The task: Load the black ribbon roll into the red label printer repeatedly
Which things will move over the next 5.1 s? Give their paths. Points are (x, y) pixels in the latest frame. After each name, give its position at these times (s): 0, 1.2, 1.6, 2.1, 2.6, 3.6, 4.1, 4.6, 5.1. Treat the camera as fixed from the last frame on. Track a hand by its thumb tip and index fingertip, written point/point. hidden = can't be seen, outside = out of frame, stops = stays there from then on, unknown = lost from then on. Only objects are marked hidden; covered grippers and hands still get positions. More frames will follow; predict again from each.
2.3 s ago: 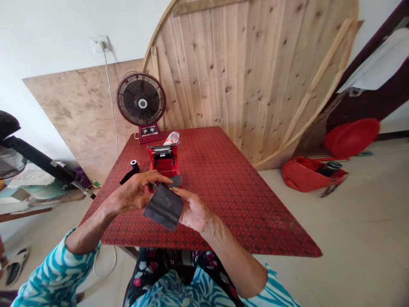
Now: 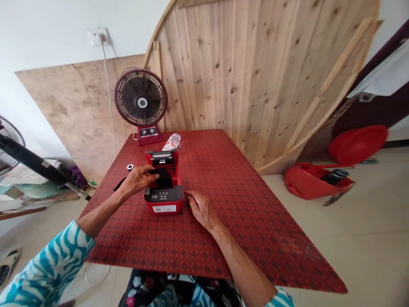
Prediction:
black ribbon roll: (161, 177) (165, 175) (166, 177) (159, 187) (155, 193) (151, 199) stops
left hand: (159, 175)/(158, 177) (165, 182)/(165, 181) (163, 180)/(164, 180) (160, 193)/(163, 193) (155, 201)/(162, 198) (146, 181)/(147, 172) (152, 180)/(150, 169) (146, 188)/(145, 181) (149, 191)/(149, 185)
right hand: (190, 198)/(182, 195) (189, 195)/(182, 191) (188, 165)/(186, 157) (178, 149)/(174, 147) (178, 152)/(173, 152) (181, 181)/(174, 184) (179, 181)/(177, 167) (187, 185)/(183, 181) (186, 186)/(182, 182)

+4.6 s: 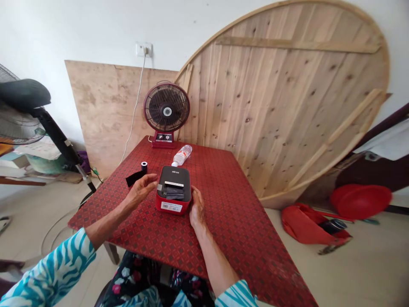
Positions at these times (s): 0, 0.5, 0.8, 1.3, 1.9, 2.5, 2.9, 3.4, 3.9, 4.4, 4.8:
black ribbon roll: (174, 193) (174, 193) (174, 193) (174, 193) (181, 180) (179, 180) (187, 179) (150, 151) (156, 161) stops
black ribbon roll: (144, 168) (144, 168) (144, 168) (144, 168) (144, 168) (144, 168) (144, 168) (144, 168) (144, 168) (146, 167) (135, 161)
left hand: (160, 183)/(158, 178) (161, 186)/(160, 182) (160, 188)/(160, 182) (159, 189)/(160, 182) (171, 173)/(177, 175) (169, 183)/(173, 181) (173, 178)/(179, 172) (150, 150)/(147, 145) (154, 159)/(152, 155) (148, 169)/(147, 164) (137, 160)/(132, 156)

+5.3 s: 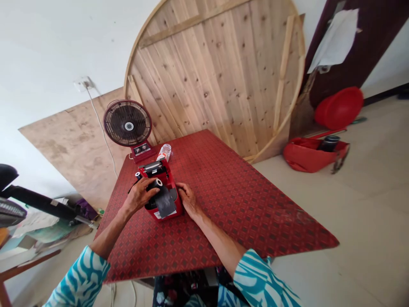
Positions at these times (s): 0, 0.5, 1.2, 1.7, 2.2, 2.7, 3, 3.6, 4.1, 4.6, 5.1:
black ribbon roll: (155, 186) (161, 186) (160, 189) (162, 188) (162, 189) (161, 191) (161, 194) (161, 195) (163, 200) stops
left hand: (158, 189)/(159, 180) (162, 189)/(164, 184) (161, 198)/(162, 192) (159, 191)/(161, 192) (161, 197)/(163, 197) (160, 208)/(164, 208) (161, 209)/(166, 210) (160, 210)/(165, 209) (150, 201)/(151, 194) (151, 192)/(147, 182) (146, 199)/(147, 188)
right hand: (180, 189)/(174, 185) (180, 189)/(174, 185) (180, 189)/(174, 185) (180, 189)/(174, 185) (180, 189)/(174, 185) (180, 190)/(175, 185) (181, 181)/(177, 177) (170, 164)/(167, 171) (173, 182)/(171, 177) (174, 183)/(170, 175) (180, 185)/(177, 181)

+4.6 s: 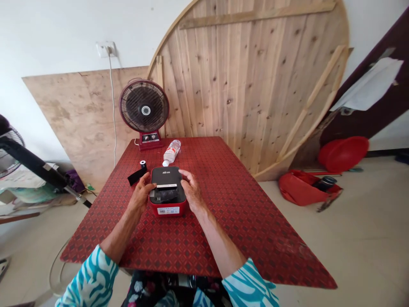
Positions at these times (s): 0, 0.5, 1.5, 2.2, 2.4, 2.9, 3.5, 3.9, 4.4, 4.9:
black ribbon roll: (167, 195) (167, 195) (167, 195) (166, 183) (167, 185) (164, 184) (162, 184) (139, 171) (116, 198) (130, 197)
left hand: (156, 184)/(151, 172) (150, 190)/(152, 178) (152, 192)/(153, 177) (166, 178)/(170, 174) (167, 180)/(173, 176) (172, 172)/(168, 174) (164, 186)/(171, 184) (140, 178)/(139, 164) (115, 199)/(114, 188) (131, 198)/(130, 190)
right hand: (181, 181)/(178, 171) (186, 184)/(182, 180) (184, 186)/(180, 181) (183, 185)/(178, 179) (183, 185)/(179, 180) (183, 185)/(179, 179) (183, 186)/(178, 179) (184, 186)/(179, 180) (185, 188)/(183, 182) (185, 188)/(183, 182)

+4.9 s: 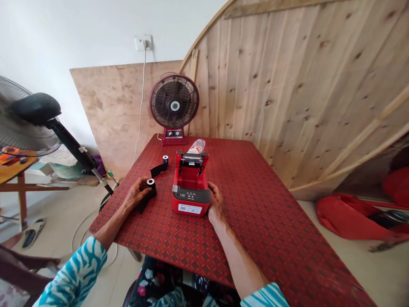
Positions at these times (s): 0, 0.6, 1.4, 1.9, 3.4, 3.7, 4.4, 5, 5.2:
black ribbon roll: (166, 161) (166, 161) (166, 161) (166, 161) (190, 177) (188, 179) (178, 188) (184, 183) (185, 185)
left hand: (152, 188)/(151, 180) (165, 189)/(170, 183) (154, 171)/(154, 171) (162, 160)/(169, 153) (197, 172)/(194, 171) (193, 178)/(191, 171) (180, 187)/(178, 184) (185, 181)/(185, 177) (183, 183)/(186, 179)

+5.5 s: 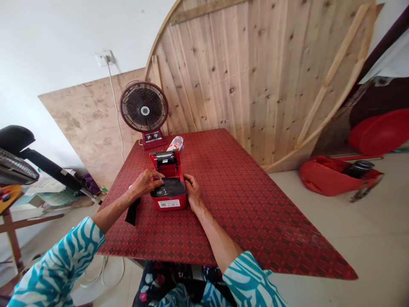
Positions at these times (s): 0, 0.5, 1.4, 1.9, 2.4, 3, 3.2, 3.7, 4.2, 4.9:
black ribbon roll: (166, 183) (166, 182) (168, 183) (168, 174) (167, 173) (168, 176) (169, 177) (168, 176) stops
left hand: (162, 182)/(165, 181) (159, 181)/(165, 182) (161, 182)/(166, 182) (166, 174)/(168, 175) (161, 176)/(163, 172) (171, 176)/(175, 172) (166, 173)/(176, 169) (164, 176)/(169, 176) (165, 181)/(169, 179) (152, 173)/(155, 174)

